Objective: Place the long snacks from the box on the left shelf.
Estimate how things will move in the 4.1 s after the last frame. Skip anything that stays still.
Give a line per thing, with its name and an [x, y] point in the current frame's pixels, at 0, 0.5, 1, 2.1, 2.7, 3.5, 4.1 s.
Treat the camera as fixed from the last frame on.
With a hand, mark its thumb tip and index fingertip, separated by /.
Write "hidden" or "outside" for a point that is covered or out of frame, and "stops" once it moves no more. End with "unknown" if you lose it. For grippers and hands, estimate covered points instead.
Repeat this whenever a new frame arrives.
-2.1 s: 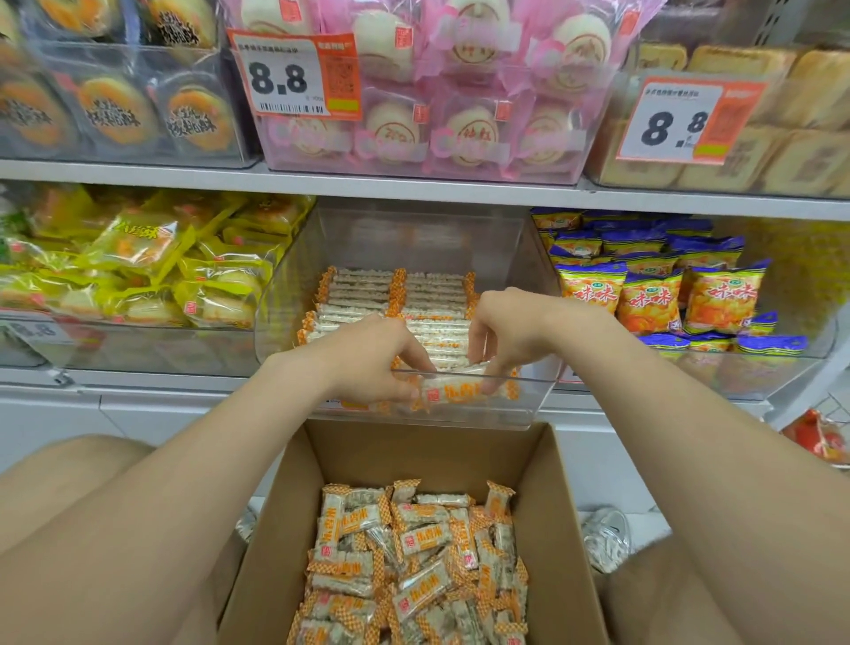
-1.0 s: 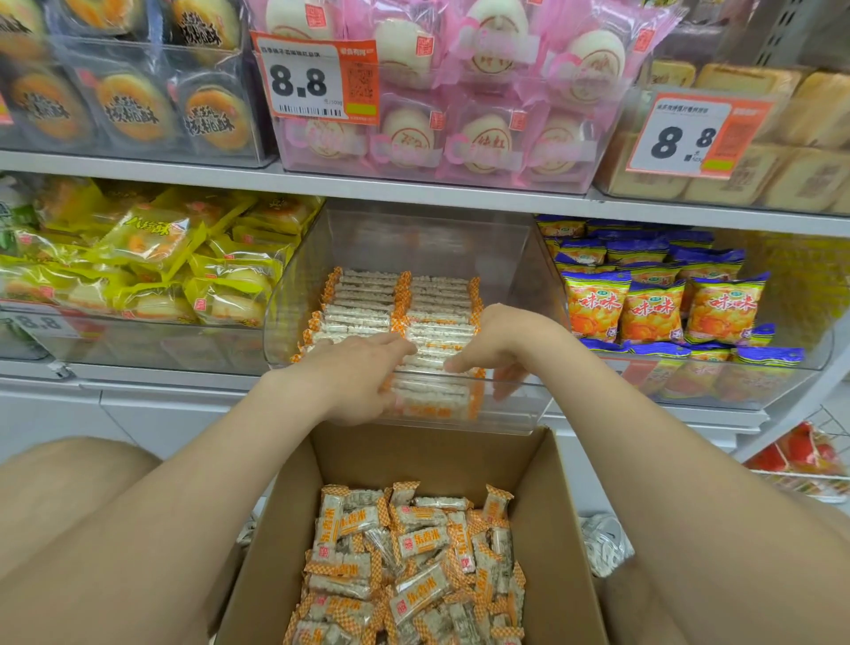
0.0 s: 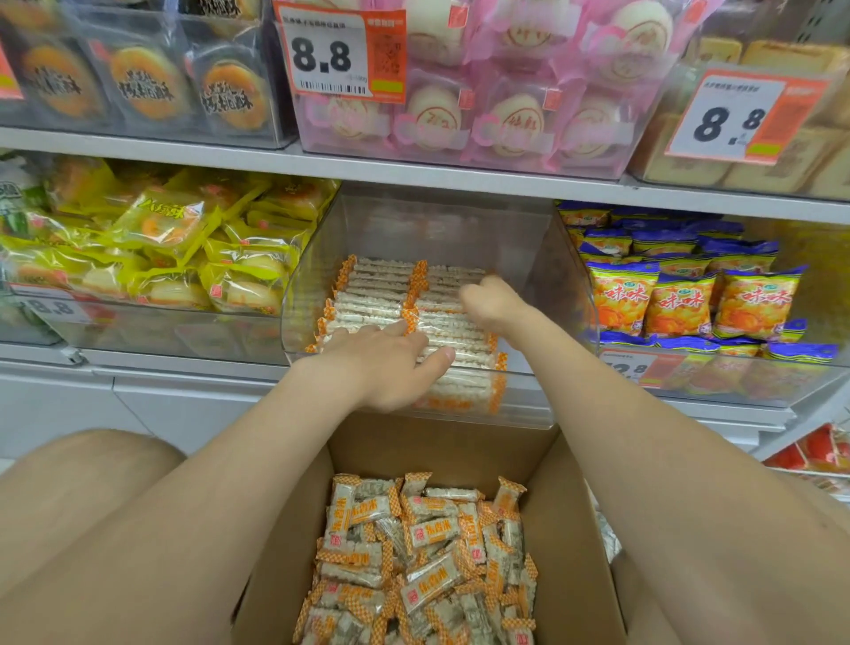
orange-and-white snack bar bunch: hidden hidden [447, 542] [475, 529] [485, 470] [510, 269] [493, 282]
left hand: [453, 349]/[428, 340] [447, 353]/[435, 340] [416, 554]/[418, 551] [450, 535]/[449, 525] [501, 504]/[490, 448] [470, 344]/[456, 311] [468, 345]/[456, 336]
right hand: [468, 296]/[477, 299] [497, 316]/[481, 305] [497, 541]/[479, 543] [488, 533]/[506, 486] [521, 508]/[543, 484] [517, 301]/[515, 286] [495, 294]/[507, 302]

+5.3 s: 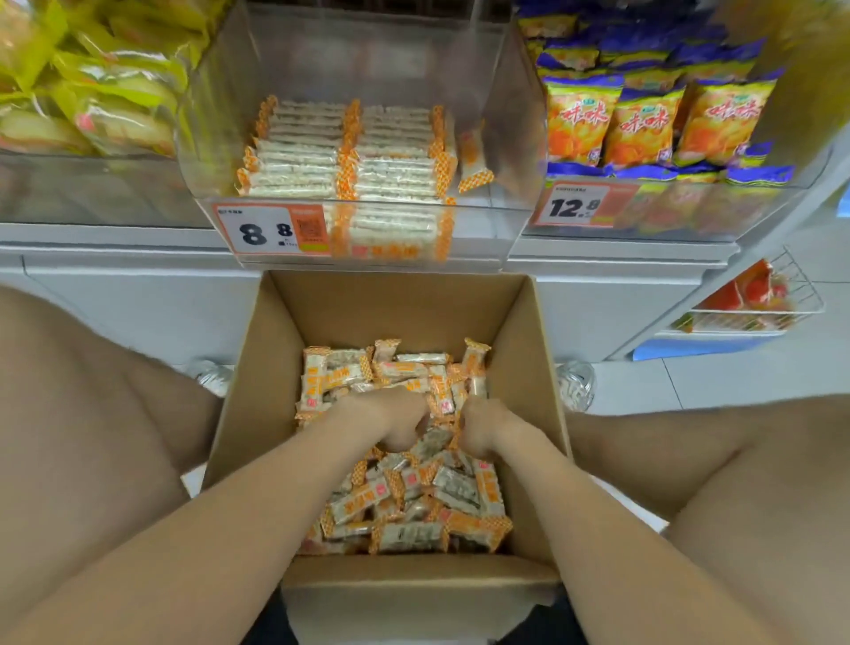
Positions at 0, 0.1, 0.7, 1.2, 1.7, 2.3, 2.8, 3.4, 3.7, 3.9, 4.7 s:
orange-and-white snack bar bunch: hidden hidden [442, 428] [423, 391] [423, 349] [559, 84] [568, 93] [498, 107] [466, 94] [462, 103] [465, 149]
left hand: [403, 429]/[415, 430] [396, 446]/[415, 442] [417, 442]/[430, 433] [386, 385]/[400, 381] [424, 343]/[422, 320] [482, 162]/[468, 131] [481, 165]/[471, 146] [464, 142]/[465, 166] [440, 159]/[436, 173] [447, 157]/[455, 156] [479, 173]/[473, 161]
right hand: [475, 434]/[477, 435] [477, 473]/[471, 476] [465, 447]/[471, 416] [444, 384]/[459, 408] [438, 358]/[430, 337] [559, 87]/[587, 74] [575, 93]/[586, 92] [481, 179]/[493, 145] [480, 114]/[470, 114] [474, 130]/[474, 129] [501, 119]/[499, 91]

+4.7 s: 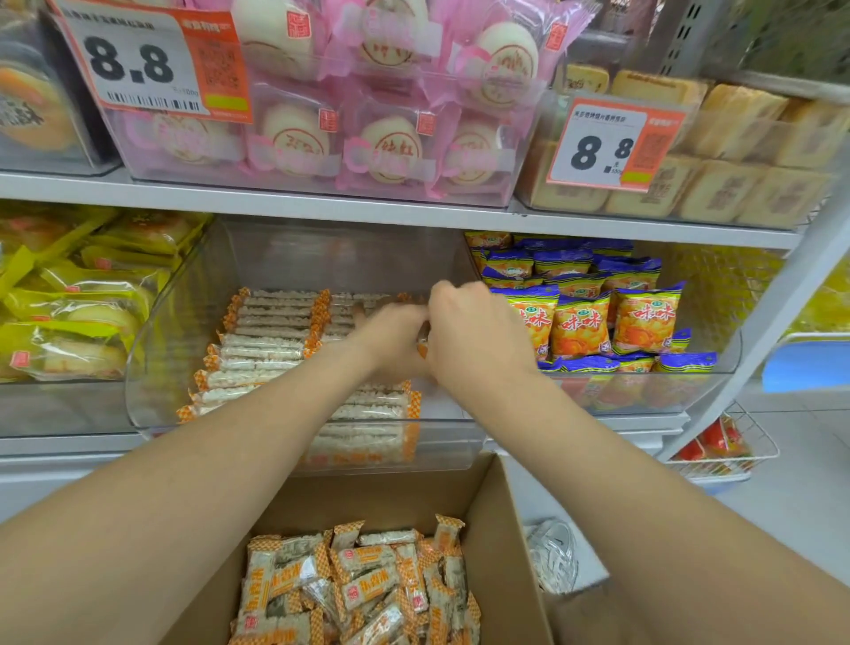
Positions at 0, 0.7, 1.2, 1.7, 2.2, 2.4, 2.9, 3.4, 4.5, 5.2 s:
orange-and-white snack bar bunch: hidden [432, 340] [426, 335] [420, 330] [414, 324] stops
orange-and-white snack bar bunch: [424, 340] [450, 338] [441, 330] [439, 329] stops
orange-and-white snack bar bunch: hidden hidden hidden hidden hidden hidden hidden [351, 578] [368, 548] [422, 339]
left hand: [438, 363]/[432, 349] [449, 381]/[445, 325] [440, 348]/[423, 306] [440, 356]/[441, 320] [413, 352]/[418, 343] [384, 435]/[384, 448] [294, 625]/[291, 608] [347, 605]/[335, 585] [364, 550]/[366, 509] [373, 416]/[369, 386]
right hand: [455, 330]/[451, 307] [486, 307]/[490, 295] [486, 306]/[492, 311] [483, 303]/[488, 305] [494, 323]/[495, 319] [411, 474]/[404, 464] [422, 603]/[423, 611] [381, 597]/[362, 550] [369, 627]/[374, 543] [446, 370]/[434, 336]

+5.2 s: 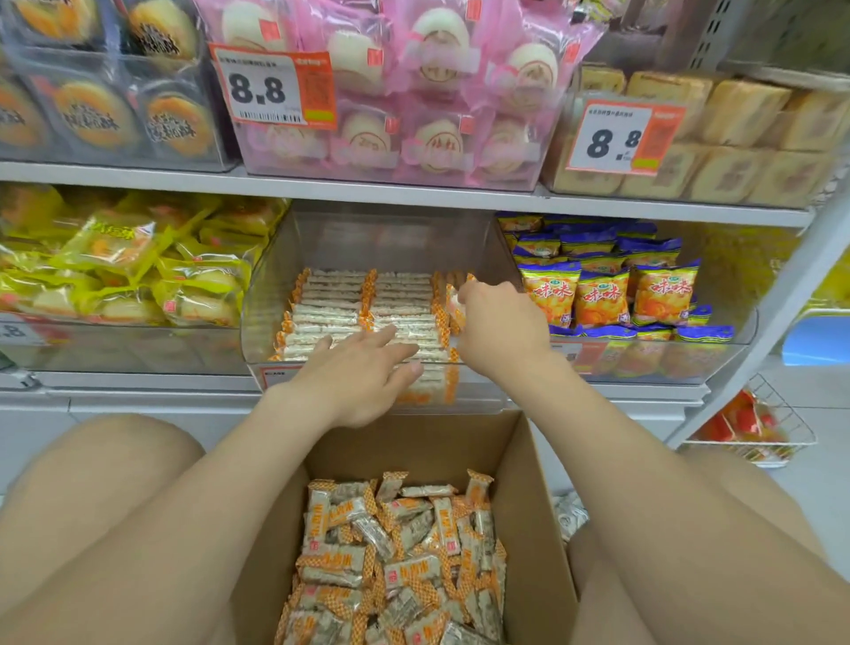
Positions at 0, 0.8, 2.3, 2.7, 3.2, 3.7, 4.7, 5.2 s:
orange-and-white snack bar bunch: [460, 309] [456, 363] [466, 366] stops
orange-and-white snack bar bunch: hidden hidden hidden hidden [370, 510] [378, 499] [397, 513] [433, 448]
left hand: [420, 360]/[415, 343] [413, 358]/[398, 344] [359, 466]/[370, 475] [323, 524]/[338, 495] [341, 540]/[347, 513] [354, 511]/[353, 498] [402, 545]/[394, 490] [435, 420]/[434, 388]
right hand: [479, 329]/[470, 302] [464, 353]/[468, 336] [411, 470]/[419, 474] [436, 513]/[434, 526] [407, 518]/[384, 475] [404, 507]/[403, 481] [401, 480]/[385, 483] [436, 479]/[447, 420]

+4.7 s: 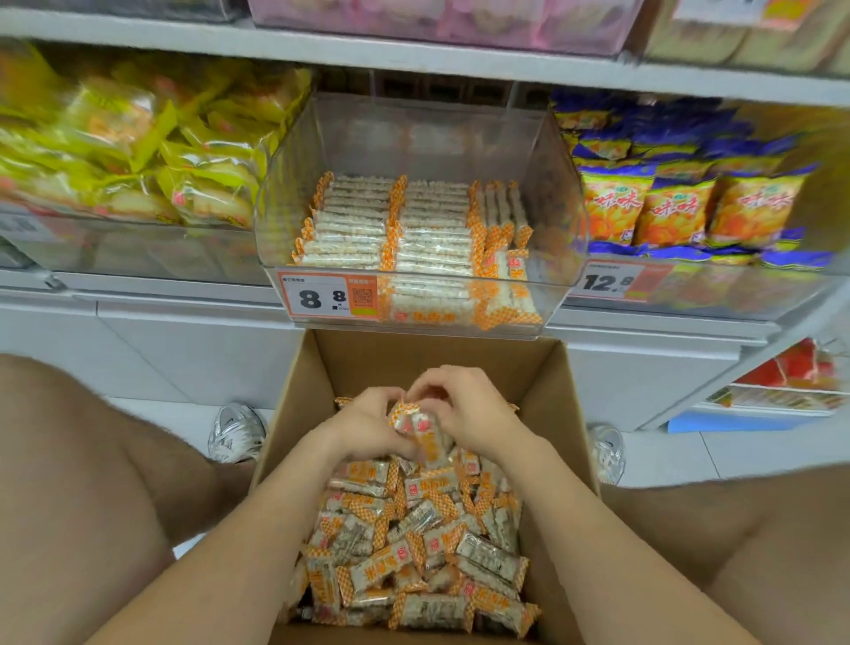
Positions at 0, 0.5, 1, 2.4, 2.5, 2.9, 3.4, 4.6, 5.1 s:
orange-and-white snack bar bunch: [506, 286] [506, 286] [511, 299] [486, 307] [484, 309] [503, 304] [502, 310] [513, 266] [513, 266]
orange-and-white snack bar bunch: [422, 432] [462, 359] [595, 222] [506, 272] [506, 275] [530, 279] [528, 283] [540, 273] [540, 273]
left hand: [427, 462]/[420, 410] [476, 335]/[474, 301] [544, 258]/[549, 283] [493, 260]/[520, 232] [491, 257]/[519, 248] [522, 257]/[527, 259] [555, 270]/[550, 266] [383, 349]/[393, 342] [338, 501]/[361, 482]
right hand: [428, 401]/[411, 403] [473, 398]/[488, 337] [625, 198]/[647, 178] [529, 227]/[530, 240] [523, 237]/[538, 254] [602, 204]/[583, 202] [594, 212]/[584, 204] [470, 340]/[452, 331] [467, 541]/[470, 536]

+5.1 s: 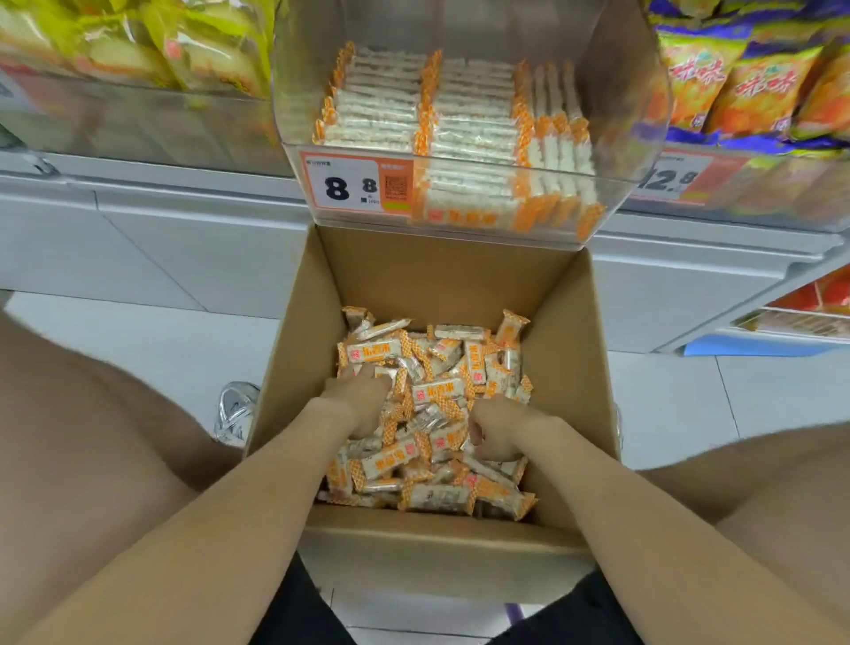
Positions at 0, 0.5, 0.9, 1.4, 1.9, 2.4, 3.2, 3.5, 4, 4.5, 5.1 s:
orange-and-white snack bar bunch: hidden hidden [401, 413] [407, 413] [421, 403] [438, 336] [424, 109] [437, 73] [370, 28] [369, 35] outside
left hand: [359, 404]/[380, 389] [356, 420]/[381, 404] [368, 430]/[382, 404] [387, 407]/[404, 402] [401, 392]/[420, 384] [413, 325]/[418, 334] [418, 131]/[414, 77] [368, 61]/outside [334, 93]/[292, 24] [332, 101]/[303, 44] [373, 216]/[367, 211]
right hand: [483, 444]/[486, 439] [485, 467]/[480, 464] [456, 416]/[445, 422] [471, 447]/[449, 455] [471, 450]/[467, 446] [467, 352]/[474, 344] [463, 141]/[451, 88] [469, 96]/[468, 54] [426, 64]/[405, 13] [407, 45]/[409, 2] [418, 217]/[415, 221]

